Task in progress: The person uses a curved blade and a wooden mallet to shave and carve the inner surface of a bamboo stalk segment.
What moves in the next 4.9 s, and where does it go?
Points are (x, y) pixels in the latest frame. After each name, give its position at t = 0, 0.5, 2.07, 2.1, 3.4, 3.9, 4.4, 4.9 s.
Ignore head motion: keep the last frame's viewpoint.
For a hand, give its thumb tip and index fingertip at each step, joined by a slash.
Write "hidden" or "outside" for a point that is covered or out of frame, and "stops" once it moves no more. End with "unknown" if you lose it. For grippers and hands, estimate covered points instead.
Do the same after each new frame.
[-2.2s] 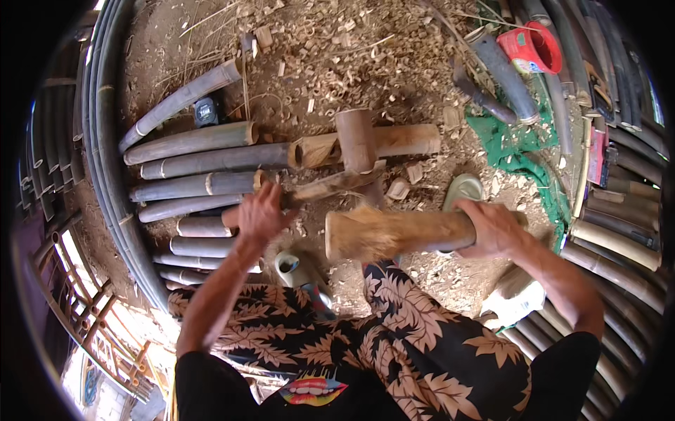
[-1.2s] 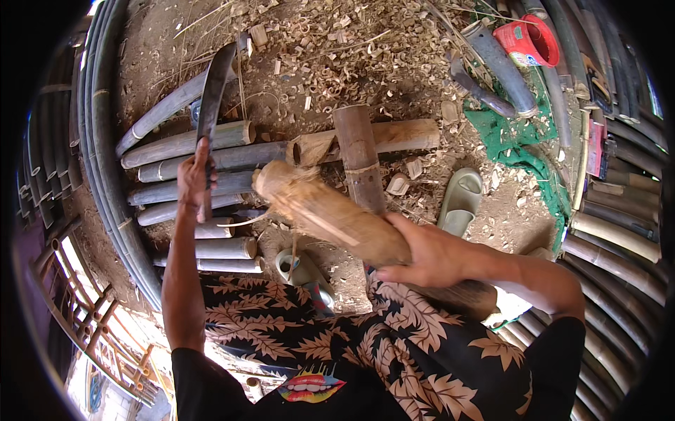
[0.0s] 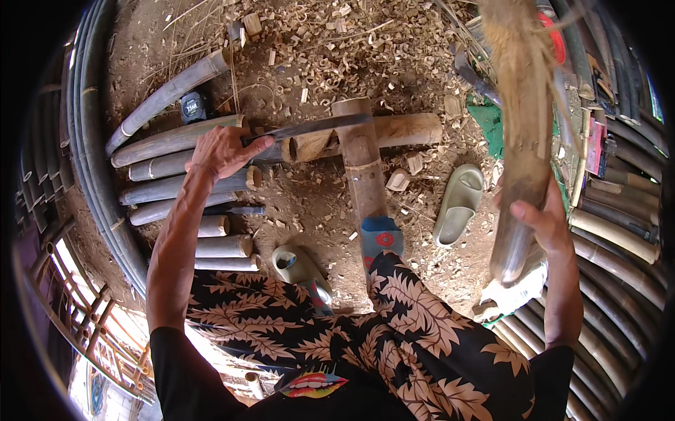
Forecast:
machete with wooden handle: (293, 131) (297, 139) (298, 185) (297, 184) (296, 138) stops
frayed wooden mallet: (525, 132) (487, 109) (407, 116) (392, 136) (497, 118) (473, 124) (407, 111) (414, 113)
left hand: (273, 142)/(250, 144) (278, 152)/(252, 154) (272, 201)/(268, 186) (271, 201)/(268, 186) (279, 150)/(256, 153) (280, 150)/(246, 162) (283, 151)/(260, 163) (285, 153)/(270, 157)
right hand: (520, 204)/(516, 158) (465, 162)/(488, 98) (445, 188)/(451, 131) (440, 195)/(441, 139) (482, 171)/(497, 123) (464, 174)/(476, 124) (427, 161)/(447, 106) (427, 169)/(437, 114)

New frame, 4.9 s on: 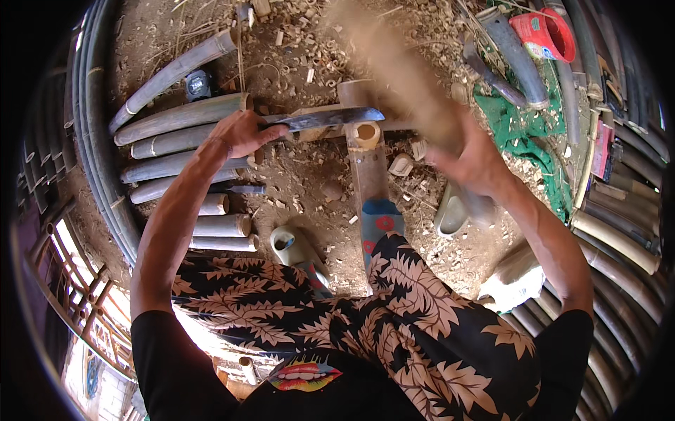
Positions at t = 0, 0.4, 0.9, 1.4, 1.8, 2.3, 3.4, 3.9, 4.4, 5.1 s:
machete with wooden handle: (302, 121) (299, 127) (285, 161) (297, 153) (257, 55) (303, 5) stops
frayed wooden mallet: (420, 95) (402, 133) (459, 98) (406, 181) (415, 190) hidden hidden hidden (432, 212) (510, 196)
blue-handled chisel: (241, 189) (241, 189) (241, 189) (241, 189) (241, 189) (241, 189) (241, 189) (245, 190) (241, 187) (409, 155)
left hand: (288, 131)/(273, 136) (291, 129)/(275, 136) (289, 162)/(263, 157) (275, 165)/(269, 153) (269, 68)/(246, 72) (380, 153)/(347, 150) (365, 163)/(344, 145) (247, 180)/(247, 191) (243, 178)/(244, 179) (445, 157)/(431, 147)
right hand: (431, 151)/(444, 98) (436, 177)/(439, 121) (452, 145)/(466, 85) (441, 173)/(417, 143) (437, 225)/(453, 192) unknown

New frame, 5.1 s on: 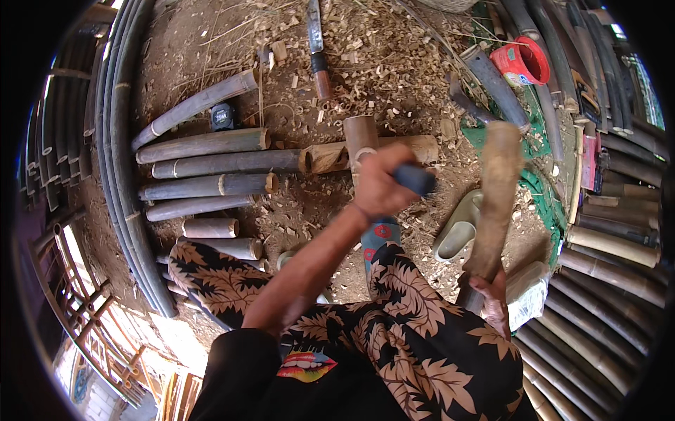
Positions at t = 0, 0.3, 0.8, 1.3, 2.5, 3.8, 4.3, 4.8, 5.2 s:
frayed wooden mallet: (495, 210) (543, 233) (548, 230) (566, 284) (500, 218) (524, 225) (532, 228) (547, 248) (521, 256)
blue-handled chisel: (401, 174) (418, 199) (419, 196) (421, 191) (416, 196) (418, 210) (420, 209) stops
left hand: (430, 176)/(419, 169) (445, 205)/(434, 202) (443, 197)/(432, 197) (443, 197)/(434, 193) (441, 209)/(435, 200) (441, 215)/(433, 212) (438, 217)/(434, 211) (435, 217)/(436, 205) (425, 217)/(428, 204)
right hand: (474, 279)/(479, 250) (499, 290)/(503, 259) (501, 294)/(514, 248) (496, 304)/(487, 260) (453, 281)/(469, 254) (483, 270)/(489, 247) (492, 274)/(501, 242) (494, 290)/(509, 242) (451, 286)/(456, 267)

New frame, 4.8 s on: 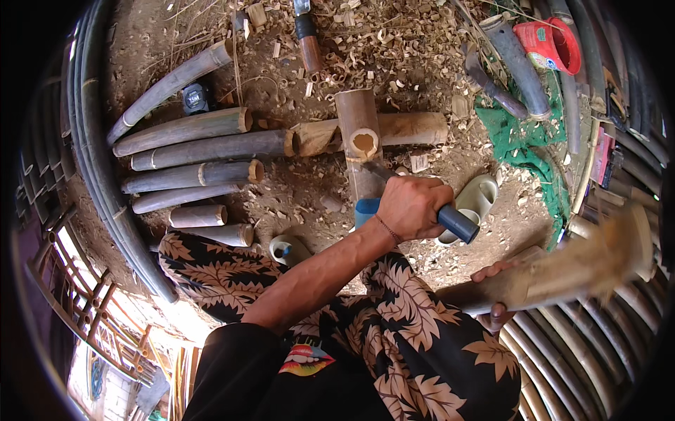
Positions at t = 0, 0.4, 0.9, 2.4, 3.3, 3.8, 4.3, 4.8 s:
frayed wooden mallet: (554, 278) (525, 271) (522, 294) (406, 235) stops
blue-handled chisel: (427, 204) (423, 198) (417, 199) (389, 48) stops
carving knife with curved dark handle: (489, 87) (489, 87) (489, 87) (579, 96) (393, 178) (405, 139) (397, 159) (415, 129)
left hand: (439, 220)/(442, 208) (429, 216)/(433, 203) (425, 218)/(429, 207) (307, 190)/(311, 180) (408, 162)/(395, 193) (376, 145)/(399, 141) (389, 147)/(400, 166) (366, 137)/(394, 129)
right hand: (492, 309)/(516, 254) (449, 292)/(456, 269) (461, 291)/(458, 267) (583, 80)/(569, 86) (400, 202)/(397, 180) (407, 165)/(399, 148) (401, 172)/(402, 157) (403, 158)/(399, 143)

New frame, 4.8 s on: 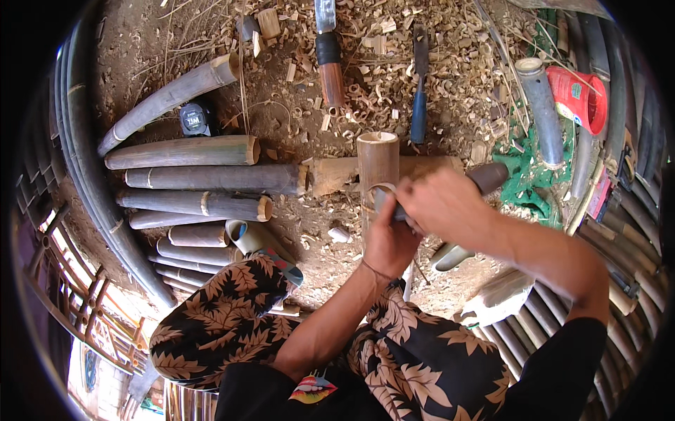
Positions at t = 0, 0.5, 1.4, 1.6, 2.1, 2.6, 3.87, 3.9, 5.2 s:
carving knife with curved dark handle: (438, 196) (384, 233) (421, 244) (404, 271) (354, 214) (349, 222) (353, 243) stops
left hand: (386, 191)/(414, 184) (384, 219)/(371, 237) (405, 246)/(409, 232) (391, 292)/(385, 247) (320, 229)/(323, 216) (326, 243)/(314, 233) (313, 254)/(319, 242) (314, 257)/(321, 244) (310, 250)/(314, 240)
right hand: (420, 217)/(418, 200) (372, 243)/(378, 231) (409, 220)/(415, 214) (395, 239)/(387, 237) (375, 194)/(358, 204) (355, 202)/(335, 220) (367, 228)/(351, 229) (367, 230)/(353, 232) (361, 231)/(350, 228)

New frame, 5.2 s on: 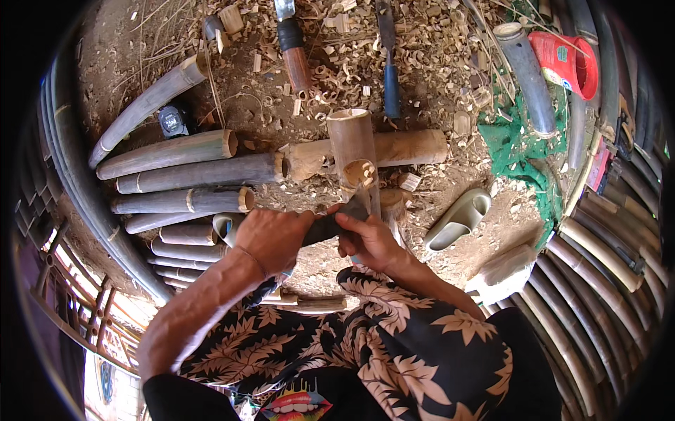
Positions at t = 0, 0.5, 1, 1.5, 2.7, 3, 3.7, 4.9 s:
carving knife with curved dark handle: (325, 226) (316, 212) (336, 238) (351, 234) (322, 215) (345, 185) (351, 229) (340, 207)
left hand: (292, 238)/(296, 227) (278, 220)/(287, 212) (309, 234)/(309, 230) (333, 256)/(331, 240) (326, 233)/(312, 222) (315, 189)/(310, 183) (347, 250)/(334, 242) (328, 216)/(312, 218)
right hand: (341, 215)/(331, 212) (338, 207)/(323, 204) (349, 220)/(340, 222) (358, 216)/(352, 220) (315, 212)/(319, 212) (364, 175)/(348, 172) (354, 213)/(350, 216) (350, 187)/(334, 185)

